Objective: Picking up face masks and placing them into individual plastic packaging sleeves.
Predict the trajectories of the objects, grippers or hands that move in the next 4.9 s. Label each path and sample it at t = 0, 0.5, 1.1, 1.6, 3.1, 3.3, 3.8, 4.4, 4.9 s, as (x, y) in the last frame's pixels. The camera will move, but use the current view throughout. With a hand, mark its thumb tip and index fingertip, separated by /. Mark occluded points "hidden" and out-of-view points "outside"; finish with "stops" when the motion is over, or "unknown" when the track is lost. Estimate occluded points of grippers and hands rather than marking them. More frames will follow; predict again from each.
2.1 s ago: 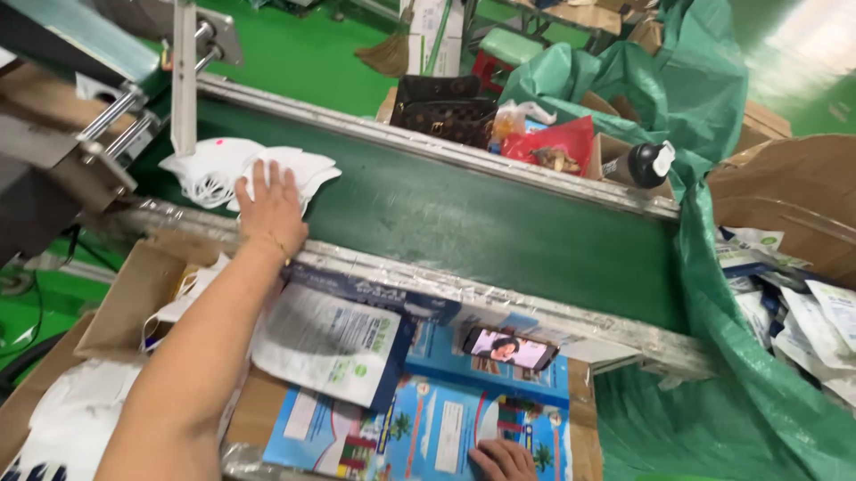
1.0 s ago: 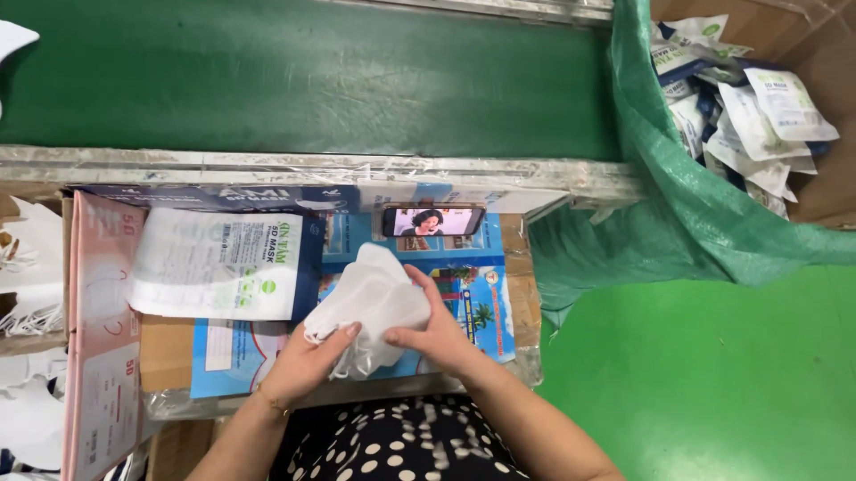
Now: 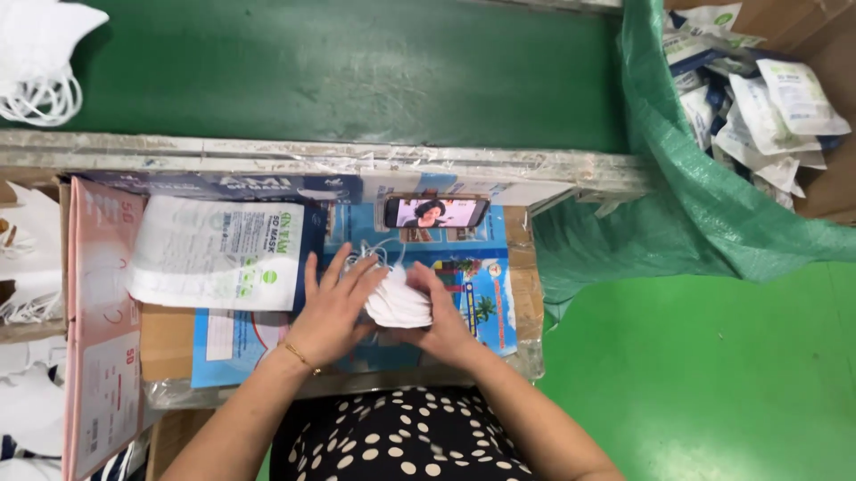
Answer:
stack of white face masks: (396, 297) (396, 295) (388, 293) (396, 287) (572, 299) (458, 336) (397, 304) (420, 313) (437, 318)
white and navy plastic mask sleeve: (230, 254) (230, 254) (230, 254) (230, 254) (239, 262) (229, 261) (277, 269) (235, 256) (235, 256)
left hand: (371, 322)/(387, 272) (378, 311)/(379, 267) (357, 311)/(367, 289) (382, 308)/(379, 251) (323, 284)/(320, 269) (315, 280)/(315, 266) (337, 268)/(323, 275) (363, 302)/(376, 290) (342, 290)/(349, 298)
right hand: (391, 337)/(416, 267) (399, 308)/(396, 287) (399, 335)/(404, 272) (404, 295)/(400, 278) (472, 316)/(448, 311) (512, 316)/(486, 305) (406, 322)/(409, 306) (440, 322)/(433, 305) (455, 318)/(448, 297)

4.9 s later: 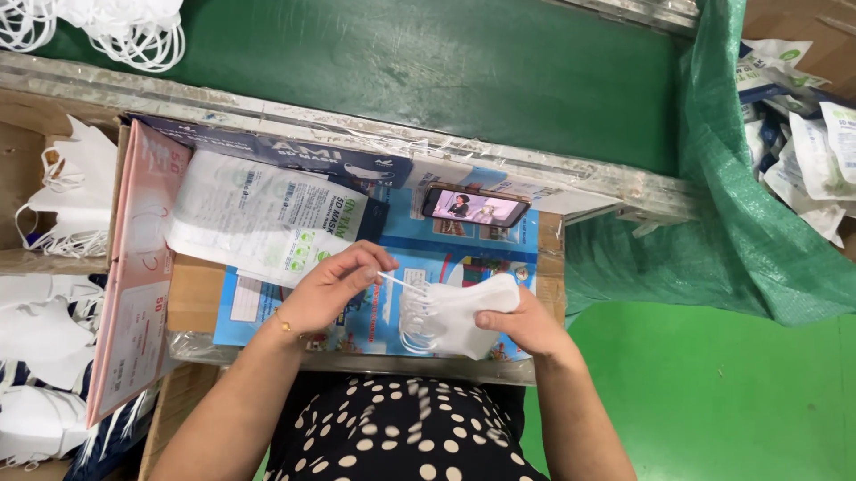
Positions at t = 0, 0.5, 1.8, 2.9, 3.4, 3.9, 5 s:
stack of white face masks: (463, 317) (433, 315) (483, 269) hidden hidden (421, 269) hidden
single white face mask: hidden (409, 261) (146, 164) (51, 187) stops
white and navy plastic mask sleeve: (285, 224) (285, 224) (285, 224) (285, 224) (254, 216) (269, 235) (376, 319)
left hand: (376, 275)/(381, 284) (380, 281)/(378, 251) (132, 162)/(111, 131) (412, 281)/(423, 253) (353, 242)/(349, 230) (363, 229)/(352, 227) (396, 256)/(386, 255)
right hand: (478, 319)/(472, 297) (449, 316)/(444, 299) (493, 283)/(496, 269) unknown

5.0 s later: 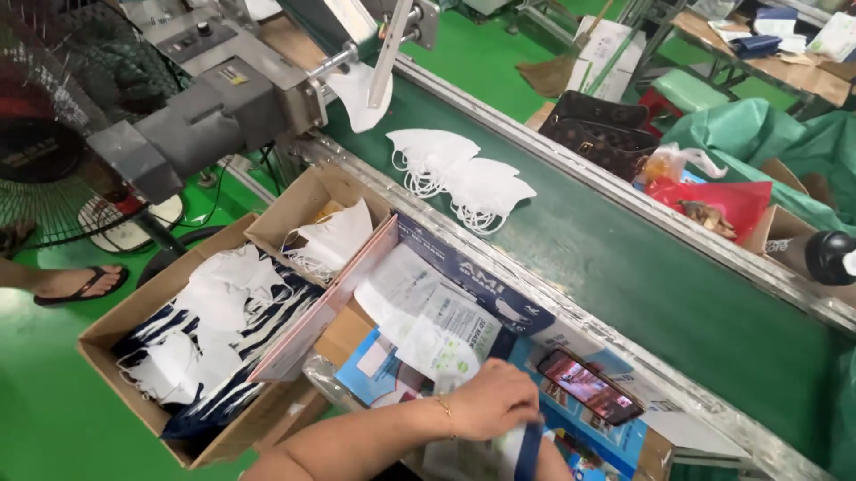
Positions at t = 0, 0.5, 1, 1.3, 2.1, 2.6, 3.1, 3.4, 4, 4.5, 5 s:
stack of white face masks: (488, 191) (488, 191) (514, 206) (600, 260) (565, 440) (581, 429) (578, 447) (573, 459) outside (549, 424) (570, 417)
white and navy plastic mask sleeve: (492, 448) (513, 441) outside hidden hidden hidden hidden hidden hidden hidden hidden
white and navy plastic mask sleeve: (452, 334) (452, 334) (452, 334) (452, 334) (452, 334) (452, 334) (452, 334) (452, 334) (459, 351) (501, 374) (520, 399)
left hand: (530, 405)/(522, 400) (526, 429)/(521, 420) (497, 233)/(502, 195) (543, 275)/(547, 266) (529, 429)/(530, 375) (533, 449)/(554, 380) (513, 465)/(554, 430) (519, 461)/(563, 431) (479, 388)/(481, 379) (503, 424)/(503, 405) (522, 436)/(513, 435)
right hand: (523, 440)/(518, 417) (525, 441)/(524, 435) outside outside/(667, 453) (529, 473)/(554, 438) outside/(573, 452) (519, 478)/(555, 443) (513, 471)/(534, 447) (600, 465)/(602, 479) (531, 455)/(540, 435) (525, 454)/(524, 438)

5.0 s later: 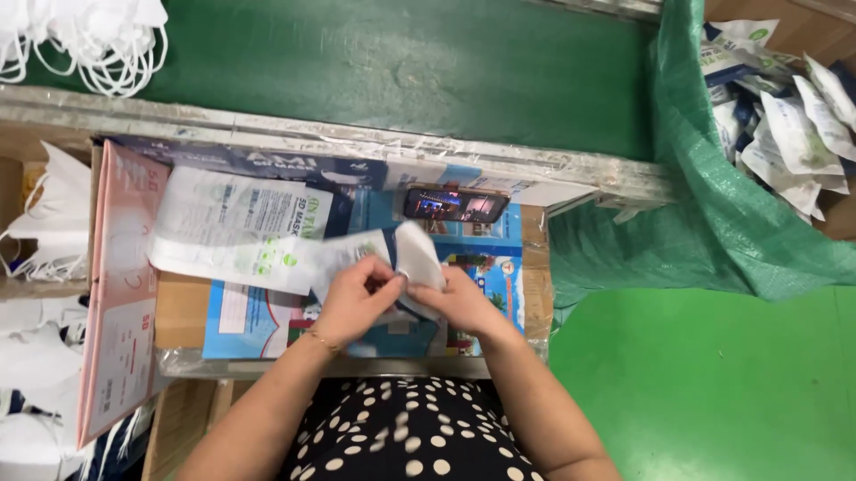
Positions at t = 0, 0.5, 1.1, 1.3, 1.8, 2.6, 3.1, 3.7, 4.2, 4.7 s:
stack of white face masks: (107, 35) (107, 35) (107, 35) (107, 35) (299, 35) (407, 273) (410, 299) (448, 283) (377, 297) (377, 299)
white and navy plastic mask sleeve: (364, 267) (379, 333) (367, 333) (611, 157) (749, 75) stops
white and navy plastic mask sleeve: (254, 230) (254, 230) (254, 230) (254, 230) (254, 230) (254, 230) (254, 230) (270, 247) (325, 245) (344, 247)
left hand: (399, 281)/(392, 283) (401, 309)/(392, 284) (399, 284)/(394, 278) (297, 143)/(282, 103) (284, 71)/(282, 45) (385, 301)/(404, 235) (365, 295)/(372, 256) (327, 268)/(327, 256) (367, 283)/(359, 276) (383, 277)/(371, 273)
right hand: (413, 289)/(407, 275) (421, 328)/(413, 322) (445, 292)/(439, 285) (596, 230)/(584, 211) (510, 259)/(514, 231) (399, 301)/(419, 250) (432, 310)/(417, 289) (466, 299)/(452, 291) (392, 290)/(399, 272) (391, 315)/(402, 291)

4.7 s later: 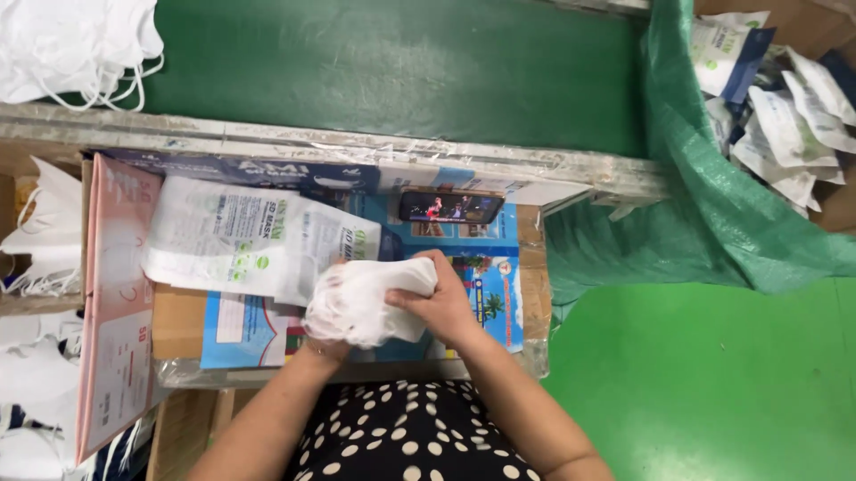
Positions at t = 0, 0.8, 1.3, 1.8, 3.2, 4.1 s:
stack of white face masks: (372, 299) (409, 282) hidden hidden hidden hidden
stack of white face masks: (91, 43) (91, 43) (91, 43) (91, 43) (132, 36) (423, 242)
white and navy plastic mask sleeve: (334, 250) (385, 300) (386, 351) (397, 325) (751, 109) hidden
left hand: (378, 277)/(366, 273) (387, 302)/(380, 263) (404, 319)/(394, 305) (395, 306)/(387, 300) (274, 101)/(208, 25) (394, 259)/(398, 227)
right hand: (387, 314)/(397, 290) (399, 311)/(404, 290) (408, 339)/(397, 323) (403, 312)/(399, 297) (651, 229)/(643, 197) (438, 274)/(479, 202)

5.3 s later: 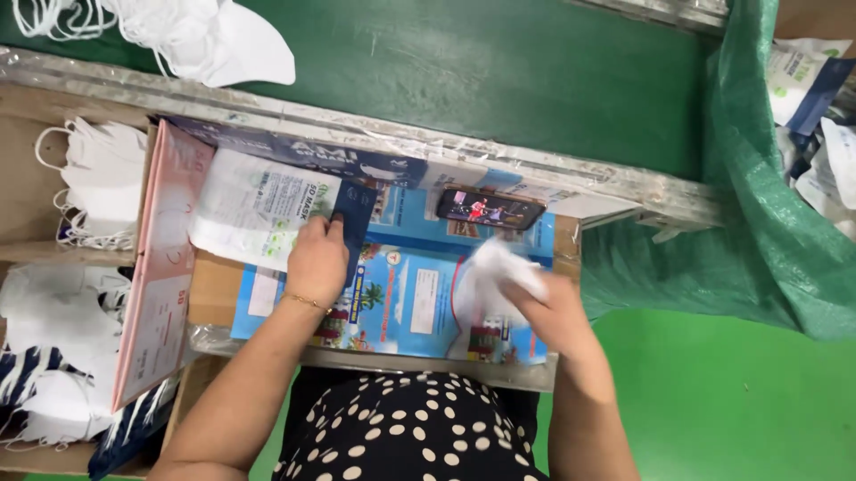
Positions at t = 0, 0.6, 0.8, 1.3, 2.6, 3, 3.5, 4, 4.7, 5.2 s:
stack of white face masks: (498, 281) (431, 306) (411, 271) (431, 262) hidden hidden hidden hidden hidden hidden
stack of white face masks: (181, 33) (181, 33) (181, 33) (181, 33) (181, 33) (181, 33) outside outside (433, 261) (493, 296)
white and navy plastic mask sleeve: (284, 216) (319, 230) (346, 241) (399, 280) (398, 337) (453, 263) hidden hidden hidden hidden
left hand: (341, 245)/(339, 218) (368, 247)/(355, 247) (399, 270)/(388, 263) (406, 270)/(400, 218) (434, 289)/(428, 279) (404, 234)/(400, 223) outside (329, 40)/outside (409, 292)/(430, 232) (316, 131)/(314, 106)
right hand: (507, 293)/(507, 284) (428, 305)/(423, 285) (426, 270)/(432, 251) (427, 298)/(422, 280) (456, 282)/(451, 265) (532, 231)/(532, 223) unknown

